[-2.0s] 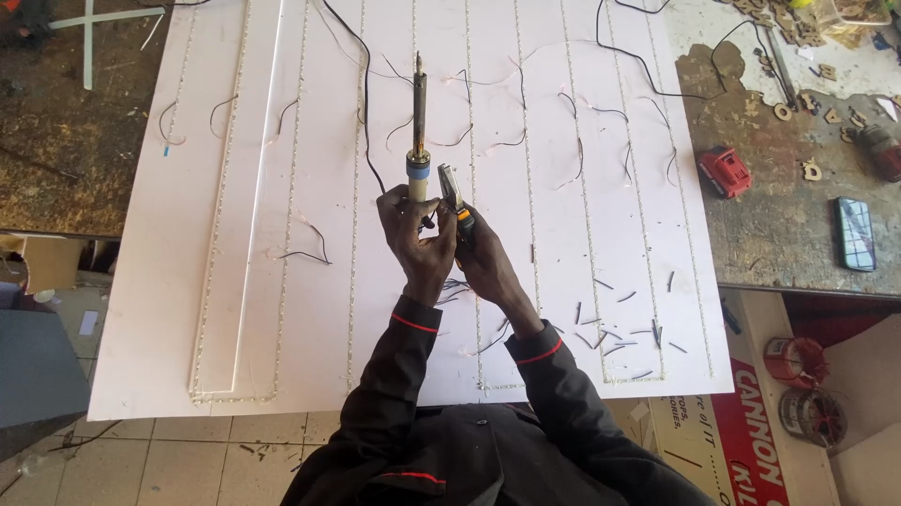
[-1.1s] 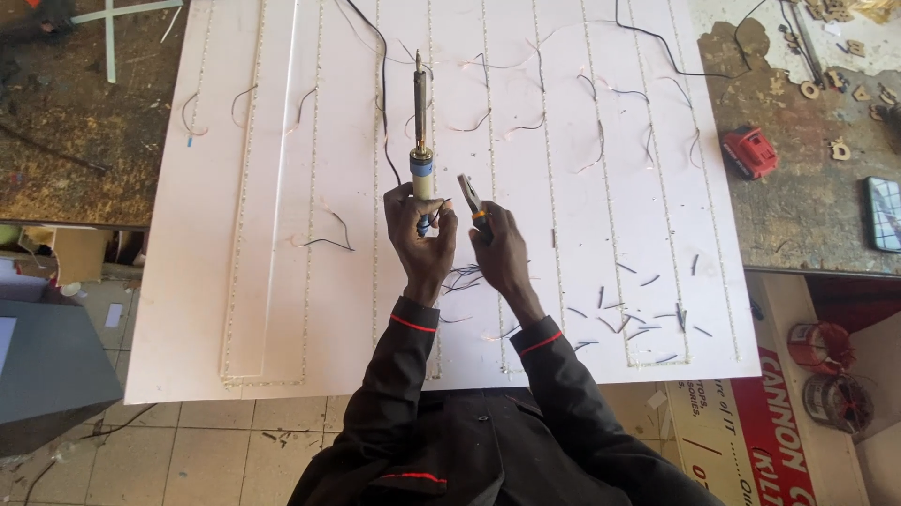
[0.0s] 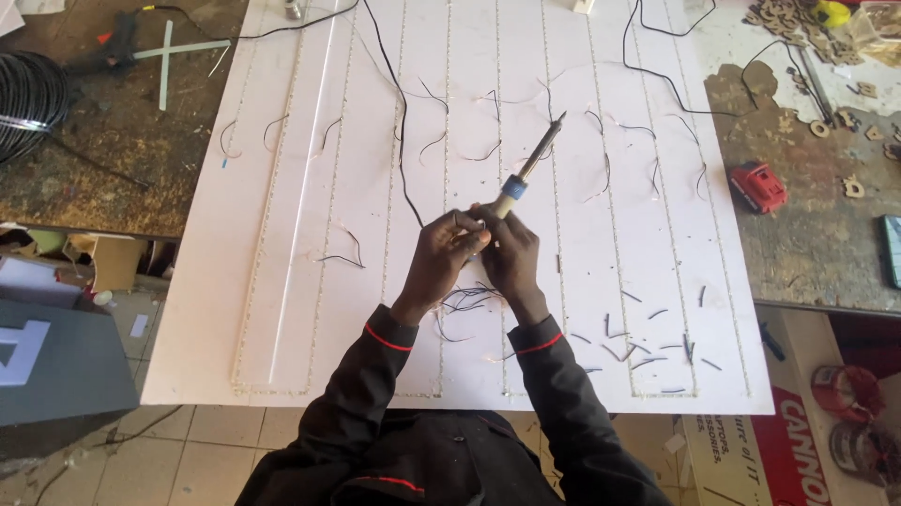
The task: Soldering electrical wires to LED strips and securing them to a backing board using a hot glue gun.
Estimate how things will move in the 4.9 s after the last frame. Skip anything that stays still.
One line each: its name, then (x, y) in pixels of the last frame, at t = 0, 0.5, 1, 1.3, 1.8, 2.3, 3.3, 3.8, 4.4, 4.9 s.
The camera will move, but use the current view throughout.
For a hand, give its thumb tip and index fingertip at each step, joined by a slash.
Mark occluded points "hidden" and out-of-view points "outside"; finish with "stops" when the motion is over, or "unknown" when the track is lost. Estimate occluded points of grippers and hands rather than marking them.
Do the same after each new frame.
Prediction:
blue soldering iron: (514, 187) (700, 157) (468, 140) (444, 118) (435, 116) (431, 113) (429, 111) (428, 109) (427, 108) (436, 112)
short blue wire: (476, 225) (279, 169) (380, 90) (382, 74) stops
left hand: (485, 238)/(481, 237) (297, 175)/(298, 176) (365, 94)/(380, 97) (383, 93)/(390, 100) (383, 95)/(388, 106) (384, 97)/(389, 107) stops
right hand: (479, 227)/(471, 205) (726, 123)/(706, 147) (497, 141)/(481, 143) (468, 118)/(456, 124) (458, 113)/(449, 121) (454, 109)/(445, 119) (450, 105)/(444, 117) (446, 103)/(444, 117) (446, 100)/(443, 115) (457, 105)/(450, 120)

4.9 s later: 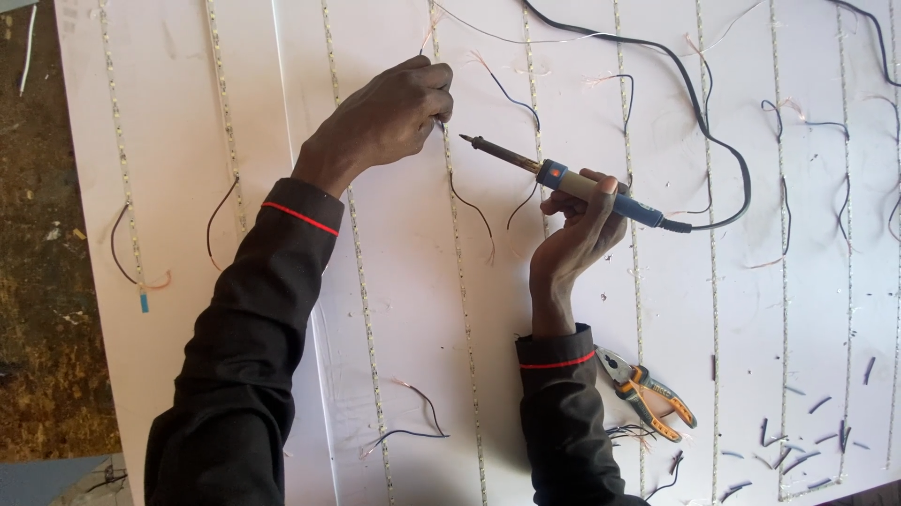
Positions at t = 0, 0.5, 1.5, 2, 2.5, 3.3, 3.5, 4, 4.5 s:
blue soldering iron: (553, 174) (552, 175) (554, 177) (562, 178) (575, 175) (731, 454) (731, 439) (756, 425) (770, 440)
short blue wire: (424, 59) (425, 59) (426, 58) (430, 112) (399, 74) stops
short blue wire: hidden hidden hidden hidden hidden hidden hidden (578, 445) (606, 497)
left hand: (420, 109)/(436, 127) (416, 110)/(431, 129) (412, 111)/(419, 131) (416, 110)/(437, 120) (357, 238)/(373, 199) outside/(499, 497) (542, 501)/(546, 489) (579, 418)/(577, 422) (588, 490)/(577, 487)
right hand: (613, 182)/(575, 184) (612, 181)/(576, 184) (614, 182)/(576, 187) (624, 183)/(585, 187) (635, 184)/(600, 174) (811, 457)/(749, 445) (806, 443)/(747, 428) (822, 420)/(766, 416) (839, 431)/(781, 433)

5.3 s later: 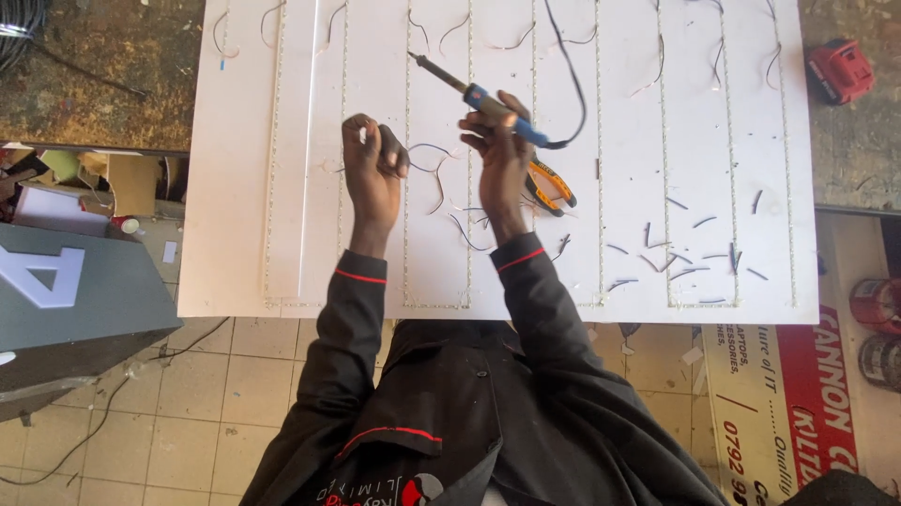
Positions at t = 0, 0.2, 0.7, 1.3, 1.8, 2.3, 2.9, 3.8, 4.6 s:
blue soldering iron: (477, 97) (440, 103) (440, 91) (413, 52) (380, 98) (276, 71) (210, 40) (322, 45) (337, 12)
short blue wire: (422, 146) (432, 158) (368, 152) (271, 44) (250, 70) (212, 95) (81, 29) outside outside
left hand: (365, 124)/(368, 123) (393, 141)/(395, 137) (295, 145)/(299, 139) (243, 35)/(254, 44) (243, 61)/(245, 63) (192, 66)/(193, 64) outside outside outside
right hand: (513, 114)/(504, 93) (457, 119)/(451, 102) (473, 93)/(456, 82) (448, 64)/(442, 52) (407, 114)/(399, 106) (277, 98)/(296, 86) (205, 55)/(230, 50) (319, 65)/(333, 60) (324, 19)/(343, 32)

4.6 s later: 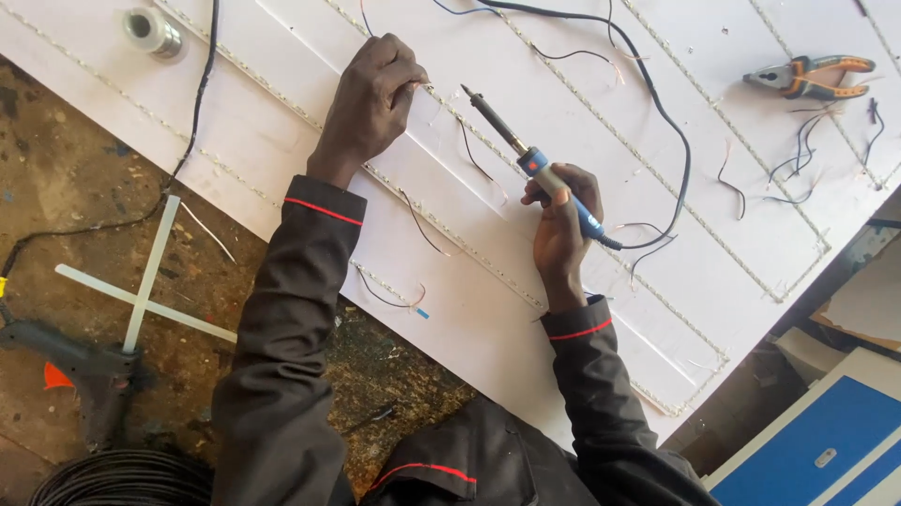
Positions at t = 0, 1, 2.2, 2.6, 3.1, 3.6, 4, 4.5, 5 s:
blue soldering iron: (534, 163) (493, 156) (492, 155) (500, 153) (499, 154) (501, 152) (533, 151) (632, 179) (701, 204)
short blue wire: (369, 28) (361, 33) (356, 34) (355, 35) (354, 36) (354, 36) (409, 80) stops
short blue wire: (574, 291) (574, 291) (574, 291) (574, 291) (574, 291) (574, 291) (574, 291) (574, 291) (599, 298)
left hand: (407, 80)/(425, 82) (398, 81)/(418, 78) (395, 86)/(423, 77) (394, 87)/(423, 78) (395, 85)/(424, 77) (395, 87)/(423, 77) (377, 91)/(402, 64) (520, 264)/(531, 258) (596, 292)/(586, 292)
right hand: (561, 191)/(553, 173) (506, 188)/(509, 168) (504, 190)/(509, 168) (514, 190)/(518, 167) (514, 191)/(517, 169) (516, 190)/(519, 168) (552, 188)/(552, 164) (670, 208)/(647, 190) (747, 237)/(716, 213)

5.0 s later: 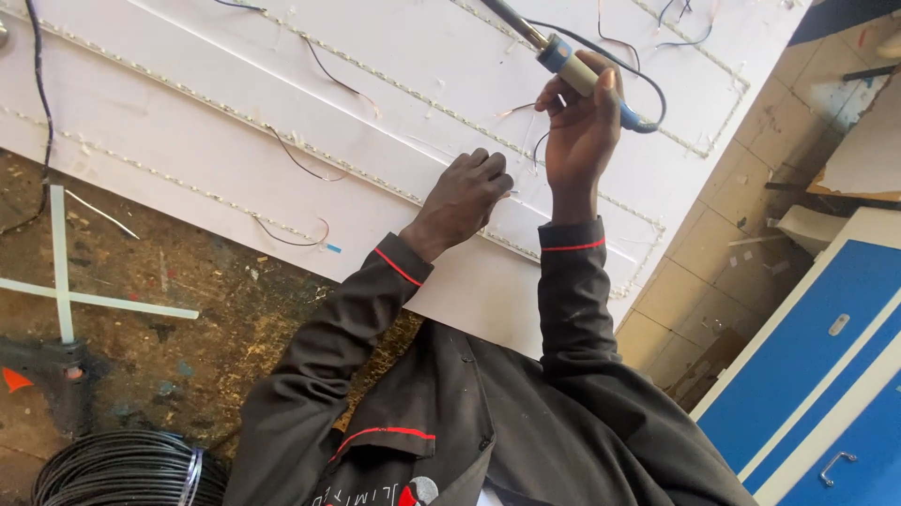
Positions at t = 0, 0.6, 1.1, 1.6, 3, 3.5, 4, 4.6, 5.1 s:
blue soldering iron: (556, 55) (505, 81) (319, 132) (303, 143) (300, 143) (307, 139) stops
short blue wire: (512, 194) (236, 130) (120, 80) (210, 100) (144, 87) stops
left hand: (507, 188)/(499, 191) (215, 144)/(240, 135) (174, 109)/(195, 93) (196, 105)/(213, 103) (202, 112)/(212, 112) (198, 114)/(214, 114) (205, 117)/(213, 116) stops
right hand: (606, 76)/(577, 62) (541, 105)/(526, 86) (347, 154)/(345, 133) (328, 168)/(327, 145) (325, 171)/(323, 145) (331, 166)/(332, 141) stops

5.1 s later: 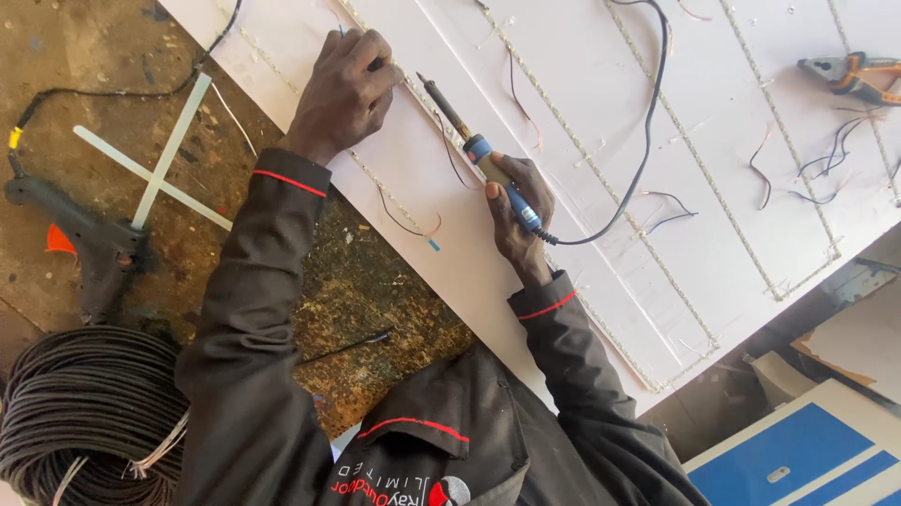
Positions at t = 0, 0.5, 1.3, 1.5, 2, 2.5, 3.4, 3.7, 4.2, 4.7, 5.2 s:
blue soldering iron: (477, 149) (529, 139) (678, 250) (779, 257) (796, 289) (798, 285) (457, 231) (422, 221) (417, 219) stops
short blue wire: (342, 29) (357, 43) (381, 64) stops
short blue wire: hidden hidden hidden outside (848, 170) (858, 163) (285, 106) (331, 140) (291, 96) stops
left hand: (378, 80)/(385, 84) (380, 85)/(397, 77) (735, 147)/(727, 150) (882, 179)/(866, 177) (789, 197)/(796, 182) (787, 150)/(778, 149) (293, 104)/(308, 107) (331, 132)/(338, 138) (344, 141)/(350, 136) (326, 136)/(339, 147) (335, 135)/(342, 144)
right hand: (493, 186)/(494, 158) (562, 171)/(549, 139) (658, 281)/(669, 268) (731, 282)/(756, 269) (751, 297)/(764, 285) (751, 305)/(755, 286) (472, 286)/(466, 243) (438, 269)/(432, 232) (433, 259)/(432, 225) stops

